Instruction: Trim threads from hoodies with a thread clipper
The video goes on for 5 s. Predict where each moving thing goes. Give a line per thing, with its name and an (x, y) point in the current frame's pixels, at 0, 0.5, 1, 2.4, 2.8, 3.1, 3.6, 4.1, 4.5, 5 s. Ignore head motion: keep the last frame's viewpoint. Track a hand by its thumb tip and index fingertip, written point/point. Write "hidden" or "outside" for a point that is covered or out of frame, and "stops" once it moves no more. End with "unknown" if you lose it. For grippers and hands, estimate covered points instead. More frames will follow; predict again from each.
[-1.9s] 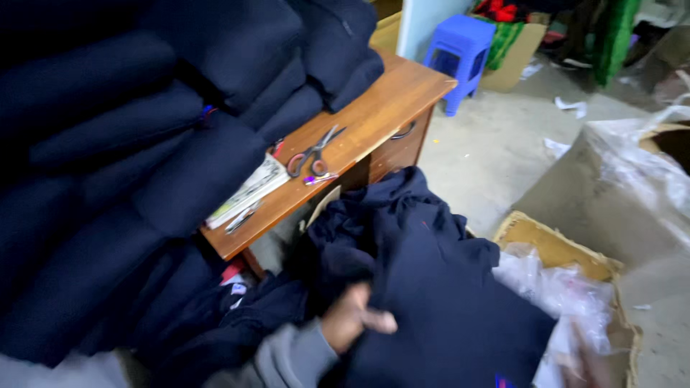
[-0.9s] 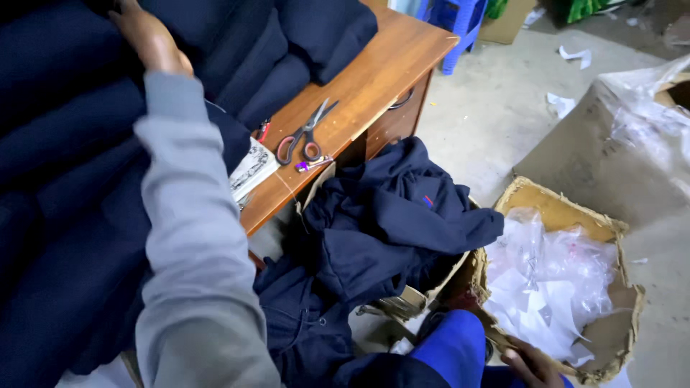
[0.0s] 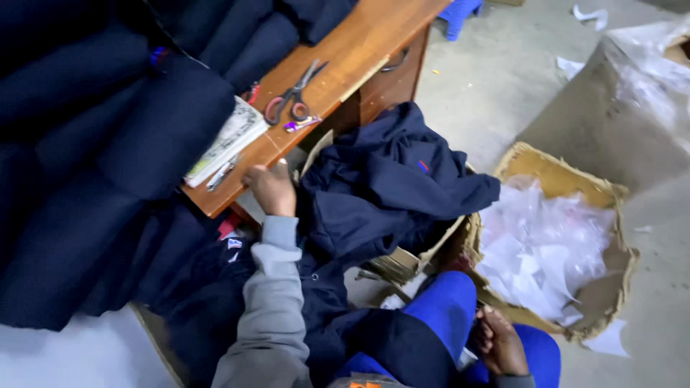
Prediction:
metal thread clipper: (222, 174) (222, 174) hidden (441, 253) (423, 290) (410, 330) (418, 322) (429, 313) (438, 303) (543, 365)
navy hoodie with embroidered logo: (372, 210) (372, 210) (372, 210) (473, 291) (469, 317) (476, 310) (500, 283) (484, 341) (549, 371) outside
left hand: (281, 162)/(266, 171) (380, 206)/(393, 204) (255, 169)/(238, 162) (449, 269)/(453, 253) (434, 310)/(433, 294) (426, 327)/(420, 339) (436, 328)/(455, 325) (484, 291)/(500, 291) (469, 328)/(472, 295) outside
right hand: (485, 310)/(478, 315) (447, 267)/(431, 270) (436, 250)/(430, 247) unknown

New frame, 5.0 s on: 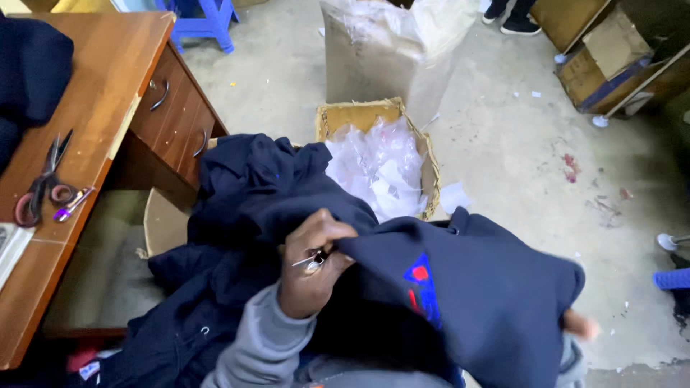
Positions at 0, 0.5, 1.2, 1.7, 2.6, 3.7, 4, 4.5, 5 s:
metal thread clipper: (310, 260) (377, 300) (347, 330) (376, 282) (361, 285) (364, 285) (363, 276) (370, 295) (370, 298)
navy hoodie with embroidered logo: (431, 280) (378, 258) (367, 261) (359, 259) (355, 255) (353, 256) (356, 249) stops
left hand: (362, 248)/(360, 242) (399, 310)/(386, 278) (345, 350)/(350, 332) (381, 294)/(375, 254) (364, 292)/(373, 276) (368, 286)/(368, 276) (366, 282)/(366, 267) (374, 303)/(375, 284) (374, 306)/(376, 287)
right hand: (482, 306)/(454, 287) (440, 301)/(450, 288) (406, 282)/(403, 279) (391, 291)/(383, 288) (385, 296)/(380, 280) (382, 302)/(375, 289) (383, 293)/(375, 279) (399, 283)/(392, 297) (397, 289)/(392, 297)

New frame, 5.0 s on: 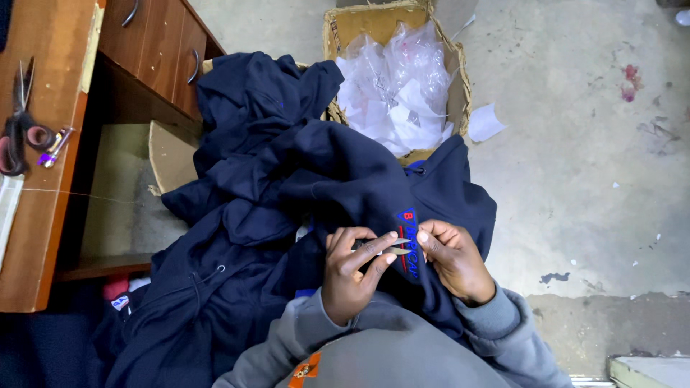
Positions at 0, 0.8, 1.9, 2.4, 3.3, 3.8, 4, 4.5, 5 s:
right hand: (419, 234)/(413, 242) (418, 234)/(414, 244) (416, 238)/(413, 246) (427, 229)/(425, 240) (425, 229)/(419, 236) (423, 230)/(417, 237) (421, 232)/(415, 240) (420, 234)/(416, 244) (417, 256)/(408, 253)

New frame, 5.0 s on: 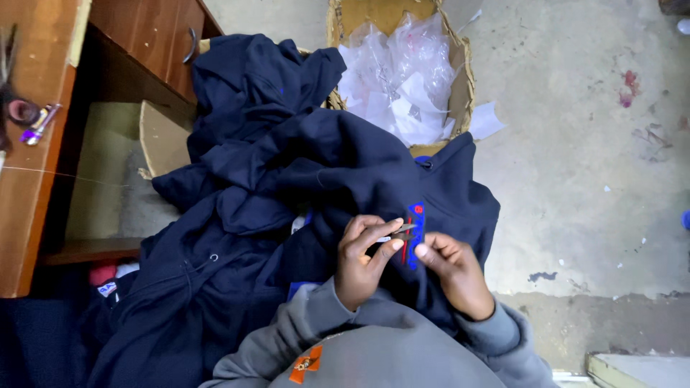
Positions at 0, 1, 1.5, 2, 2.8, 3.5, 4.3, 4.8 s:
metal thread clipper: (394, 233) (397, 247) (399, 244) (400, 249) (357, 196) (353, 224) (300, 136) outside
navy hoodie with embroidered logo: (379, 185) (382, 187) (381, 186) (384, 185) (388, 192) (378, 228) (368, 214) (299, 239)
navy hoodie with embroidered logo: (259, 81) (259, 81) (259, 81) (259, 81) (259, 81) (259, 81) (253, 88) (156, 35)
left hand: (398, 241)/(399, 221) (398, 254)/(402, 235) (399, 247)/(402, 236) (404, 257)/(408, 239) (374, 201)/(382, 197) (361, 226)/(364, 227) (290, 135)/(299, 125) (90, 43)/(105, 52)
right hand: (418, 251)/(409, 248) (427, 245)/(419, 245) (424, 244)/(417, 244) (436, 229)/(434, 244) (432, 240)/(412, 210) (493, 302)/(460, 297) (348, 229)/(351, 200) (401, 165)/(389, 139)

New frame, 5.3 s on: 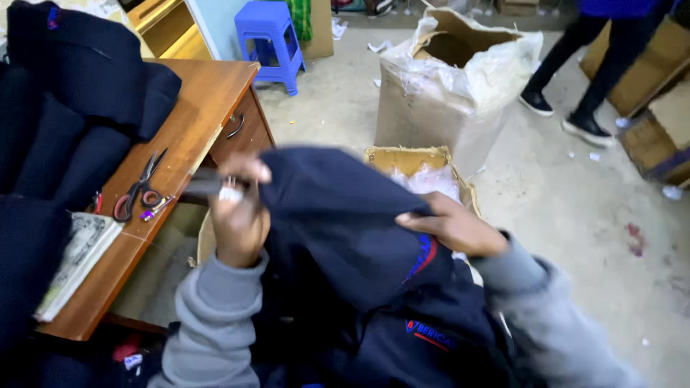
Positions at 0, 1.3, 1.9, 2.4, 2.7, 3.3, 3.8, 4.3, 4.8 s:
metal thread clipper: (213, 189) (348, 299) (434, 295) (420, 351) (414, 355) (420, 348) (417, 342) (428, 342) (451, 342)
navy hoodie with embroidered logo: (340, 232) (535, 259) (456, 292) (454, 280) (450, 281) (446, 279) (446, 280) (454, 278) (463, 266)
left hand: (256, 181)/(256, 187) (358, 313)/(347, 257) (437, 300)/(438, 272) (424, 361)/(425, 326) (414, 367)/(419, 333) (418, 362)/(425, 334) (414, 357)/(418, 327) (421, 351)/(426, 323) (459, 354)/(465, 322)
right hand: (394, 226)/(381, 216) (556, 325)/(590, 310) outside/(459, 337) (478, 368)/(461, 324) (472, 372)/(461, 323) (471, 370)/(457, 327) (469, 368)/(465, 323) (503, 348)/(497, 325) (495, 331)/(489, 308)

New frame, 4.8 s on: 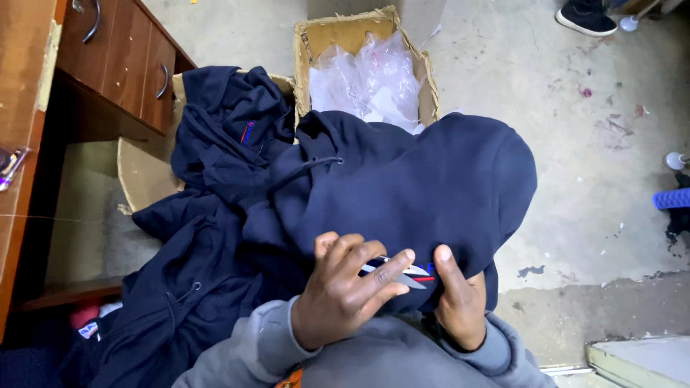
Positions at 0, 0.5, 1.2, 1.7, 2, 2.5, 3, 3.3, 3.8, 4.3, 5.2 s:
metal thread clipper: (396, 275) (393, 266) (391, 265) (392, 261) (394, 261) (394, 260) (396, 261) (382, 247) (376, 279) (331, 245) (381, 273)
navy hoodie with embroidered logo: (399, 194) (399, 192) (398, 190) (397, 190) (399, 190) (398, 190) (398, 190) (397, 191) (402, 198) (392, 204) (433, 218)
left hand: (406, 282)/(410, 252) (406, 277)/(407, 251) (404, 276)/(404, 249) (403, 264)/(405, 250) (395, 258)/(407, 250) (398, 258)/(408, 250) (391, 250)/(410, 251) (387, 259)/(394, 233) (387, 290)/(372, 263) (343, 254)/(337, 234) (392, 282)/(382, 254)
right hand: (444, 246)/(438, 218) (429, 241)/(422, 220) (427, 241)/(420, 220) (425, 243)/(420, 222) (427, 243)/(422, 220) (425, 244)/(420, 224) (427, 241)/(421, 219) (429, 247)/(423, 218) (434, 246)/(421, 221) (410, 271)/(386, 233) (428, 271)/(431, 237)

